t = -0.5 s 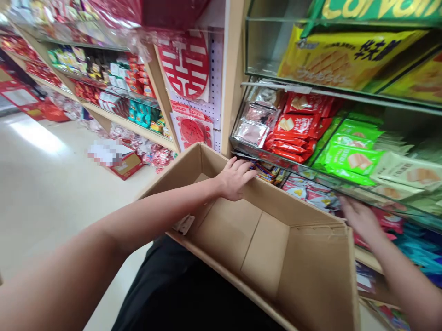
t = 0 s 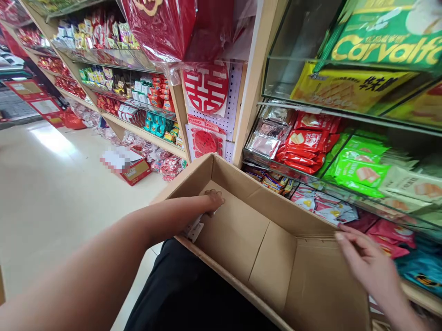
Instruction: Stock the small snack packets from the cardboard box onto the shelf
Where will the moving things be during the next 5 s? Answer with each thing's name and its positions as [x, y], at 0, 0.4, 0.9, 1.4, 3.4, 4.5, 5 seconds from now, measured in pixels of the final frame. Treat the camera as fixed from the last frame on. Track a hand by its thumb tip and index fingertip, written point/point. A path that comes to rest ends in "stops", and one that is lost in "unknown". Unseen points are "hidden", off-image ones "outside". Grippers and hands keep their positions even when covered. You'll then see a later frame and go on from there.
open brown cardboard box: [262, 250] [262, 250] [262, 250] [262, 250] [268, 230] [263, 230] [260, 236]
small pink and white snack packet: hidden hidden [285, 222] [280, 225] [308, 193] hidden hidden
right hand: [343, 239]/[340, 237] [272, 245]/[268, 241] [301, 218]/[283, 221] [293, 222]/[283, 222] [313, 195]/[312, 198] [308, 199]/[299, 190] [305, 198]/[302, 187]

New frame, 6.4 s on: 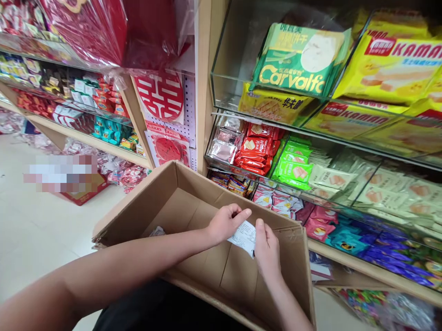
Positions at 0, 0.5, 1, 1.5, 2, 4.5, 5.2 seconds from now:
open brown cardboard box: [213, 248] [213, 248] [213, 248] [213, 248] [213, 248] [225, 242] [222, 246]
small pink and white snack packet: [244, 236] [244, 238] [245, 238] [245, 247] [254, 238] [267, 194] hidden
left hand: [253, 212]/[243, 220] [242, 210]/[235, 221] [239, 205]/[232, 218] [251, 244]/[247, 223] [255, 239]/[254, 227] [233, 220]/[238, 193] [229, 221]/[238, 193]
right hand: [259, 222]/[252, 231] [260, 226]/[255, 239] [265, 226]/[256, 234] [261, 256]/[258, 255] [260, 248]/[259, 238] [269, 195]/[272, 199] [267, 191]/[271, 198]

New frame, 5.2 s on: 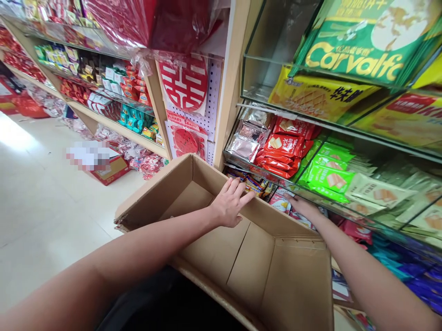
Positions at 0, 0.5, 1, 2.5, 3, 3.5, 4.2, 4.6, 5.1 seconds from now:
open brown cardboard box: [235, 246] [220, 251] [220, 251] [220, 251] [220, 251] [220, 251] [220, 251] [219, 246] [223, 256]
small pink and white snack packet: hidden hidden [198, 231] [242, 261] [255, 260] [258, 250] [273, 263] [356, 244] [336, 225]
left hand: [242, 219]/[255, 192] [207, 219]/[206, 215] [223, 223]/[219, 218] [252, 243]/[239, 248] [263, 234]/[250, 239] [265, 258]/[261, 235] [263, 271]/[264, 247] outside/[255, 312] outside/[237, 314]
right hand: [286, 193]/[289, 201] [313, 268]/[315, 261] [291, 265]/[290, 262] [250, 250]/[244, 259] [270, 251]/[259, 259] [272, 259]/[271, 244] [285, 272]/[286, 262] [351, 248]/[367, 251] [334, 220]/[347, 223]

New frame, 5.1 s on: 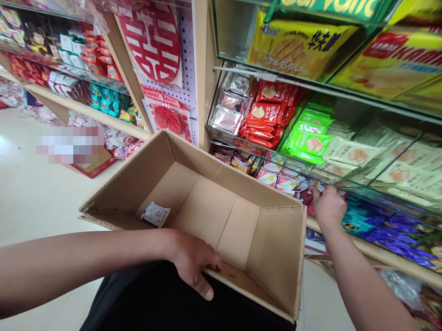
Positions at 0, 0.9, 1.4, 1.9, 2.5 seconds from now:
open brown cardboard box: [204, 223] hidden hidden [152, 208] [151, 210]
small pink and white snack packet: [313, 192] [315, 195] [299, 186] [292, 187] [287, 186]
right hand: [311, 188]/[323, 190] [318, 204]/[320, 202] [306, 191]/[304, 189] [293, 187]/[294, 183] [286, 191]/[294, 184]

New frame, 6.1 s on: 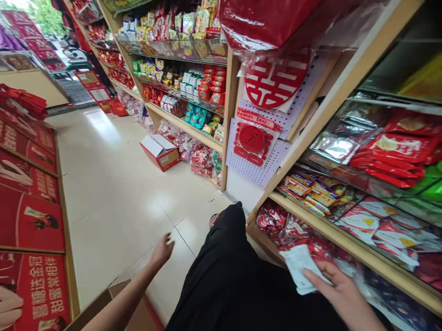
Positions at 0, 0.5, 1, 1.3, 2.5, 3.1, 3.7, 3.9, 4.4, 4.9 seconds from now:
small pink and white snack packet: [303, 268] [343, 266] [371, 259] [369, 258] [383, 279] [433, 259] [405, 225] [403, 224] hidden hidden
left hand: [178, 236]/[177, 232] [347, 231]/[334, 239] [371, 216]/[356, 223] [367, 215]/[351, 220] [412, 273]/[373, 261] [377, 264]/[356, 248] [336, 251]/[346, 239] [362, 250]/[376, 235] [377, 229]/[382, 206] [392, 227]/[404, 209]
right hand: [303, 272]/[302, 268] [370, 263]/[349, 258] [417, 268]/[393, 269] [418, 268]/[393, 268] [416, 276]/[396, 283] [422, 261]/[417, 258] [425, 220]/[421, 222] [425, 219]/[417, 221] [389, 226]/[406, 214] [395, 231]/[407, 218]

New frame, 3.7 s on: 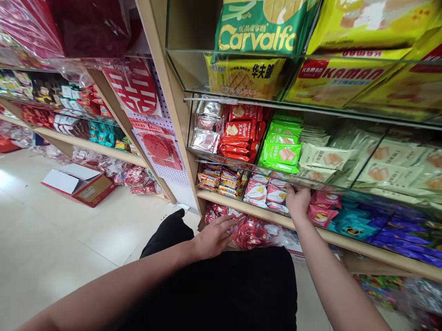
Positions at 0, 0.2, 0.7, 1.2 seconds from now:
left hand: [231, 239]/[239, 223] [255, 227]/[261, 209] [267, 202]/[266, 182] [272, 197]/[276, 181]
right hand: [288, 184]/[289, 186] [287, 184]/[287, 186] [272, 196]/[279, 184] [275, 199]/[280, 186]

